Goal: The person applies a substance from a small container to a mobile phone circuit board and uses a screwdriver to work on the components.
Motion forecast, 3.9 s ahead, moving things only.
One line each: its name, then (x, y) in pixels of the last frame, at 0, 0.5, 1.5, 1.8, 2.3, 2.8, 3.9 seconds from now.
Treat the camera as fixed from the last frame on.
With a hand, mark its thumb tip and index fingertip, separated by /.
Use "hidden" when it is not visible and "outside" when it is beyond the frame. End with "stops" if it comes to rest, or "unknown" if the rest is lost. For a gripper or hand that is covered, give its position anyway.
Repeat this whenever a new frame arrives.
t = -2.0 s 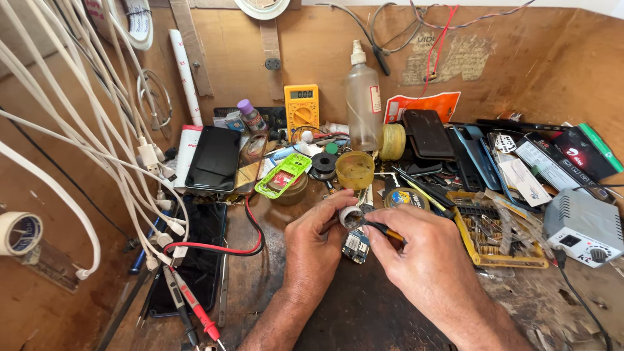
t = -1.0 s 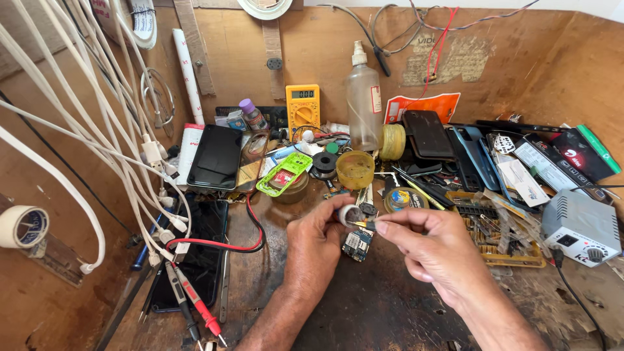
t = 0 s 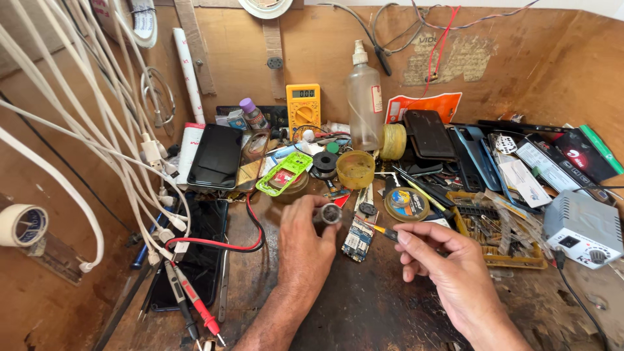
small clear paste jar: (331, 214) (340, 215) (341, 216) (341, 216) (333, 213) (336, 215) (314, 207)
black and yellow screwdriver: (399, 237) (379, 235) (393, 230) (390, 231) (396, 229) (387, 230) (395, 232)
left hand: (332, 222)/(323, 207) (327, 224)/(332, 201) (327, 224)/(332, 200) (327, 224)/(332, 204) (327, 224)/(326, 202) (325, 226)/(328, 201) (322, 219)/(307, 200)
right hand: (408, 241)/(398, 230) (364, 237)/(360, 222) (372, 224)/(372, 217) (372, 232)/(370, 221) (383, 232)/(381, 218) (375, 235)/(377, 218) (403, 240)/(397, 229)

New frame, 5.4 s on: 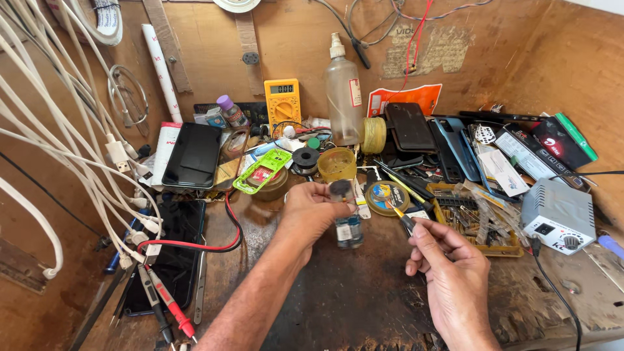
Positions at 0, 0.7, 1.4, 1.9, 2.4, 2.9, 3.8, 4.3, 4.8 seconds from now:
small clear paste jar: (340, 193) (295, 199) stops
black and yellow screwdriver: (413, 230) (408, 234) (416, 232) (416, 230) (417, 231) (417, 229) (408, 242) (392, 253) (390, 252)
left hand: (354, 206)/(343, 192) (337, 227)/(334, 213) (349, 230)/(331, 197) (347, 213)/(343, 205) (352, 219)/(345, 210) (357, 224)/(351, 209) (346, 223)/(344, 207) stops
right hand: (421, 232)/(415, 223) (407, 238)/(405, 222) (422, 233)/(416, 226) (423, 232)/(416, 225) (424, 232)/(417, 224) (424, 230)/(416, 223) (409, 249)/(405, 234) (399, 264)/(395, 244) (392, 262)/(389, 245)

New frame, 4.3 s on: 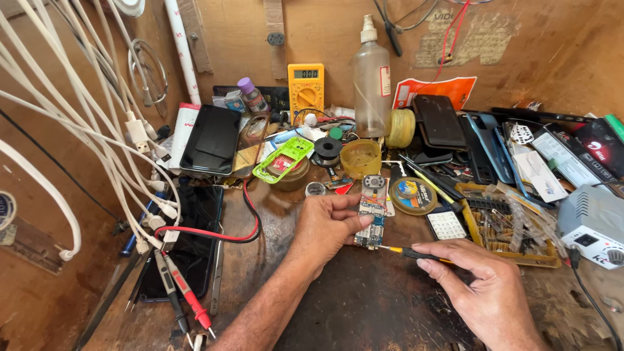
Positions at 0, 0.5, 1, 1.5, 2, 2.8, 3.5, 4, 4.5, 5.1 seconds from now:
right hand: (424, 267)/(421, 247) (417, 266)/(414, 247) (418, 270)/(412, 254) (438, 283)/(415, 260) (420, 276)/(415, 257) (423, 275)/(417, 257) (417, 272)/(410, 256) (426, 275)/(417, 258) stops

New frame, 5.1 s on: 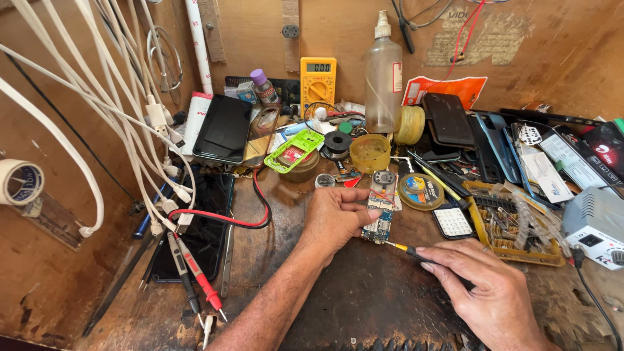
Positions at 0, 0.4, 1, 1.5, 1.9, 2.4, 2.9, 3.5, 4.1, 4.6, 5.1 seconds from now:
black and yellow screwdriver: (425, 256) (425, 256) (424, 255) (462, 242) (451, 205) (430, 200) (423, 205) (381, 219) stops
phone circuit board: (380, 207) (380, 208) (383, 207) (378, 206) (377, 205) (377, 210) (375, 216) (364, 231) (369, 239) (374, 245) (374, 245)
left hand: (378, 214)/(377, 195) (379, 215)/(376, 195) (379, 216)/(375, 195) (376, 214)/(374, 195) (374, 211)/(374, 191) (371, 212)/(366, 191) (366, 217)/(367, 199) (353, 234)/(346, 207) (354, 240)/(350, 210) (352, 237)/(347, 219) (360, 256)/(345, 227)
right hand: (430, 270)/(425, 250) (428, 269)/(423, 249) (428, 267)/(422, 249) (457, 247)/(464, 225) (444, 208)/(455, 201) (431, 212)/(448, 199) (426, 211)/(447, 203) (423, 221)/(432, 214) (385, 235)/(379, 229) (389, 234)/(384, 229) (389, 236)/(392, 216)

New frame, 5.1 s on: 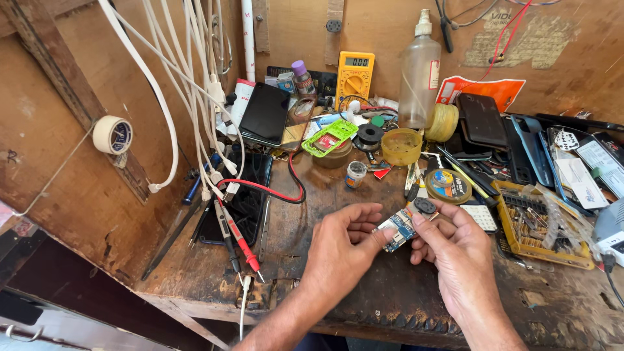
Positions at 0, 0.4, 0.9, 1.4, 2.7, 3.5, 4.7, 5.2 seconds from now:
phone circuit board: (405, 225) (403, 223) (404, 231) (373, 284) (367, 284) (357, 290) (353, 286) (342, 305)
left hand: (391, 232)/(378, 207) (395, 251)/(374, 206) (388, 259)/(362, 208) (370, 320)/(326, 265) (370, 302)/(295, 265) (355, 311)/(284, 280) (364, 301)/(290, 260) (350, 330)/(283, 295)
right hand: (419, 219)/(422, 203) (418, 217)/(421, 201) (418, 217)/(416, 208) (382, 246)/(380, 242) (394, 252)/(382, 239) (389, 251)/(383, 239) (378, 285)/(372, 256) (376, 300)/(364, 264)

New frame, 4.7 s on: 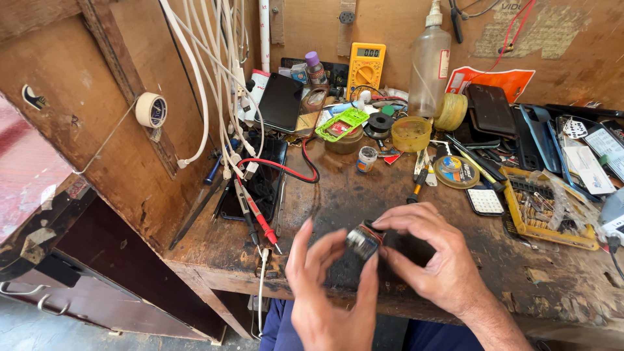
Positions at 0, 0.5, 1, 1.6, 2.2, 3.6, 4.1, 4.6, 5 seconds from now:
phone circuit board: (365, 240) (353, 261) (352, 260) (344, 265) (344, 265) (344, 265) (344, 265) (360, 243) (369, 238)
long dark metal file: (197, 212) (197, 212) (197, 212) (197, 212) (201, 211) (192, 230) (293, 227) (410, 161) (410, 176)
left hand: (372, 265)/(305, 226) (358, 296)/(296, 262) (353, 299)/(296, 264) (288, 282)/(258, 264) (204, 247)/(194, 229) (173, 242)/(172, 265) (266, 248)/(270, 251) (374, 253)/(343, 231) (381, 255)/(356, 228)
right hand: (385, 253)/(380, 225) (383, 266)/(372, 233) (383, 251)/(378, 225) (385, 239)/(384, 216) (340, 225)/(337, 203) (326, 239)/(323, 218) (336, 219)/(311, 204) (426, 188)/(428, 185) (428, 203)/(431, 197)

